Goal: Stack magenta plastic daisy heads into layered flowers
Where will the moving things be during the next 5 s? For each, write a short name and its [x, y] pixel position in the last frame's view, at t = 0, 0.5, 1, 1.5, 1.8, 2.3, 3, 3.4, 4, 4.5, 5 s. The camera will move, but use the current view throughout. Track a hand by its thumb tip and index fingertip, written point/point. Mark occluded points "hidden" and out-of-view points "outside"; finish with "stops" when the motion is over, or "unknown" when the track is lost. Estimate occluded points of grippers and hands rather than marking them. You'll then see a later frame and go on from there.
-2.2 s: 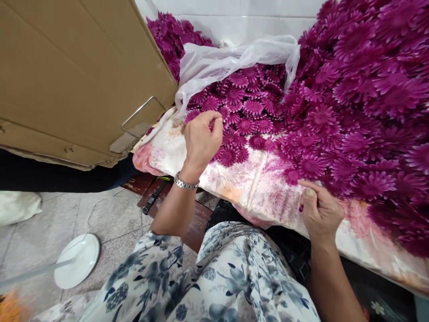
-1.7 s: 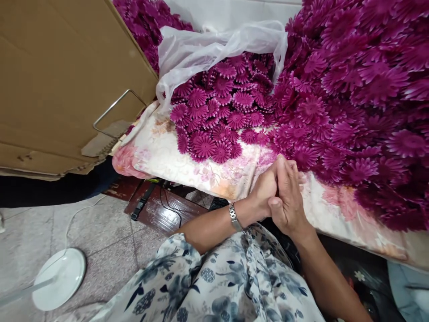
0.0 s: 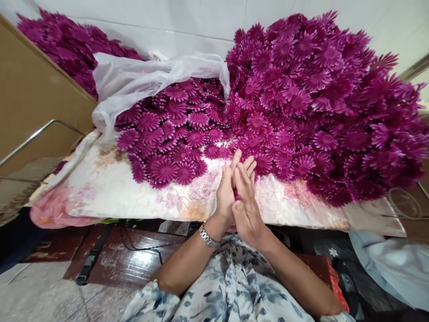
stack of magenta daisy heads: [237, 194] [235, 189] [216, 194] [217, 192] [218, 188] [230, 183] [252, 187] [255, 196] [249, 195] [245, 186] [240, 189]
right hand: [235, 201]/[239, 165] [239, 171]/[233, 164] [232, 151]/[232, 155] [251, 130]/[251, 123] [239, 134]/[236, 125] [233, 193]/[233, 173] [259, 197]/[258, 195] [259, 197]/[259, 195] [276, 159]/[274, 164] [242, 188]/[244, 186] [261, 143]/[268, 136]

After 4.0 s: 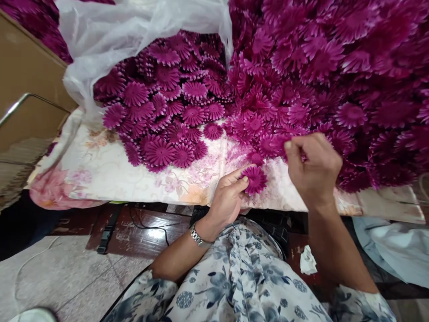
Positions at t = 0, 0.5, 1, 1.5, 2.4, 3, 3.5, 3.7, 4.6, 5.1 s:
stack of magenta daisy heads: [254, 180] [249, 169] [244, 173] [243, 174] [240, 169] [239, 171] [243, 168] [243, 163] [240, 168] [237, 164]
left hand: [257, 178]/[257, 168] [248, 167]/[251, 156] [248, 171]/[247, 158] [246, 171]/[245, 159] [243, 171]/[242, 160] [242, 170]/[243, 157] [243, 165]/[244, 152] [244, 165]/[245, 151] [240, 163]/[240, 152] [236, 160]/[237, 150]
right hand: [288, 138]/[285, 144] [246, 171]/[249, 169] [271, 117]/[280, 108] [243, 162]/[248, 170] [247, 142]/[251, 151] [238, 171]/[240, 174] [275, 106]/[279, 97] [242, 166]/[246, 165] [238, 160]/[242, 165] [236, 164]/[240, 162]

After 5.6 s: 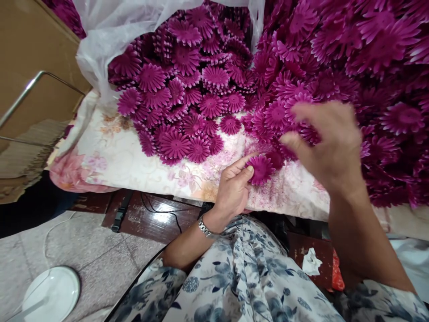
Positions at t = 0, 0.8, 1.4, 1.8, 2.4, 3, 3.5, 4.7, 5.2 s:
right hand: [278, 138]/[285, 121] [263, 158]/[268, 156] [276, 141]/[279, 146] [293, 125]/[296, 133] [256, 163]/[258, 169] [262, 163]/[268, 163] [332, 100]/[363, 85] [304, 139]/[316, 126] [263, 169]/[267, 170]

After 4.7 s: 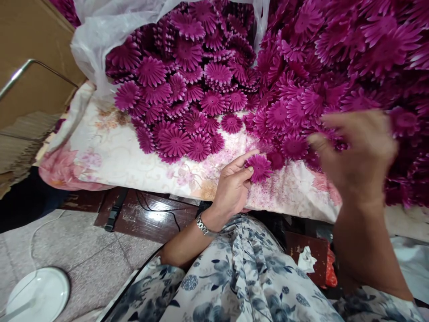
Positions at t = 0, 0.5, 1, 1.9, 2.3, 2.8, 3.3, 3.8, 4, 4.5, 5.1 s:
stack of magenta daisy heads: [258, 167] [262, 173] [261, 169] [259, 168] [259, 169] [257, 167] [260, 166] [264, 165] [267, 160] [268, 170] [265, 172]
left hand: [260, 168]/[261, 150] [265, 169]/[269, 154] [260, 167]/[264, 152] [262, 167]/[256, 155] [262, 168]/[256, 156] [259, 166]/[255, 155] [261, 168]/[252, 155] [275, 173]/[272, 164] [266, 168]/[265, 163] [272, 175]/[272, 167] [269, 170]/[266, 172]
right hand: [306, 140]/[319, 127] [265, 169]/[269, 170] [326, 126]/[322, 129] outside [424, 215]/[422, 208] unknown

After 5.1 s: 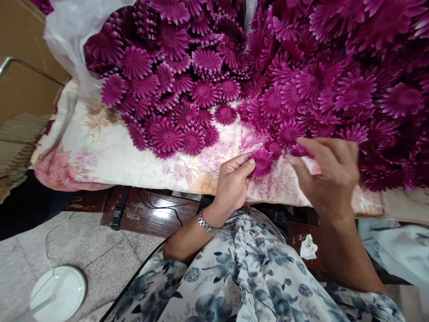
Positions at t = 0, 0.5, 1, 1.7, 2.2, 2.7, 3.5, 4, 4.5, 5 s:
left hand: [263, 159]/[261, 161] [262, 161]/[260, 159] [262, 160]/[257, 169] [258, 158]/[252, 171] [256, 155]/[252, 168] [258, 157]/[250, 175] [257, 156]/[252, 168] [258, 161]/[255, 155] [263, 168]/[261, 149] [259, 161]/[258, 153]
right hand: [289, 157]/[291, 144] [300, 145]/[302, 138] [260, 161]/[261, 163] [253, 163]/[255, 167] [288, 131]/[295, 120] [260, 157]/[261, 165] [255, 162]/[257, 160] [260, 162]/[259, 144] [265, 167]/[264, 163] [271, 162]/[270, 155]

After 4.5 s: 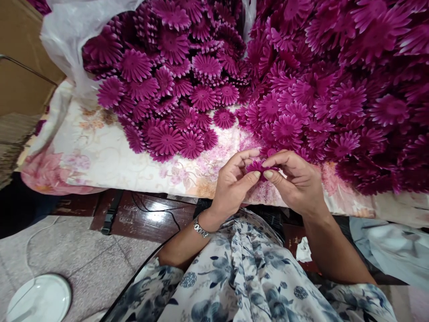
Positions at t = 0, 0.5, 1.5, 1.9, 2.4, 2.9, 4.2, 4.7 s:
stack of magenta daisy heads: [258, 168] [256, 165] [261, 168] [263, 167] [261, 164] [277, 174] [269, 162] [261, 169]
left hand: [262, 173]/[261, 154] [258, 165]/[257, 158] [261, 165]/[257, 162] [268, 167]/[263, 171] [267, 170]/[264, 166] [272, 173]/[273, 168] [266, 162]/[264, 166] [260, 161]/[259, 163]
right hand: [264, 172]/[264, 168] [270, 167]/[270, 160] [331, 123]/[326, 116] [265, 168]/[266, 169] [268, 170]/[265, 168] [270, 181]/[276, 160] [274, 171]/[272, 161] [273, 174]/[268, 171]

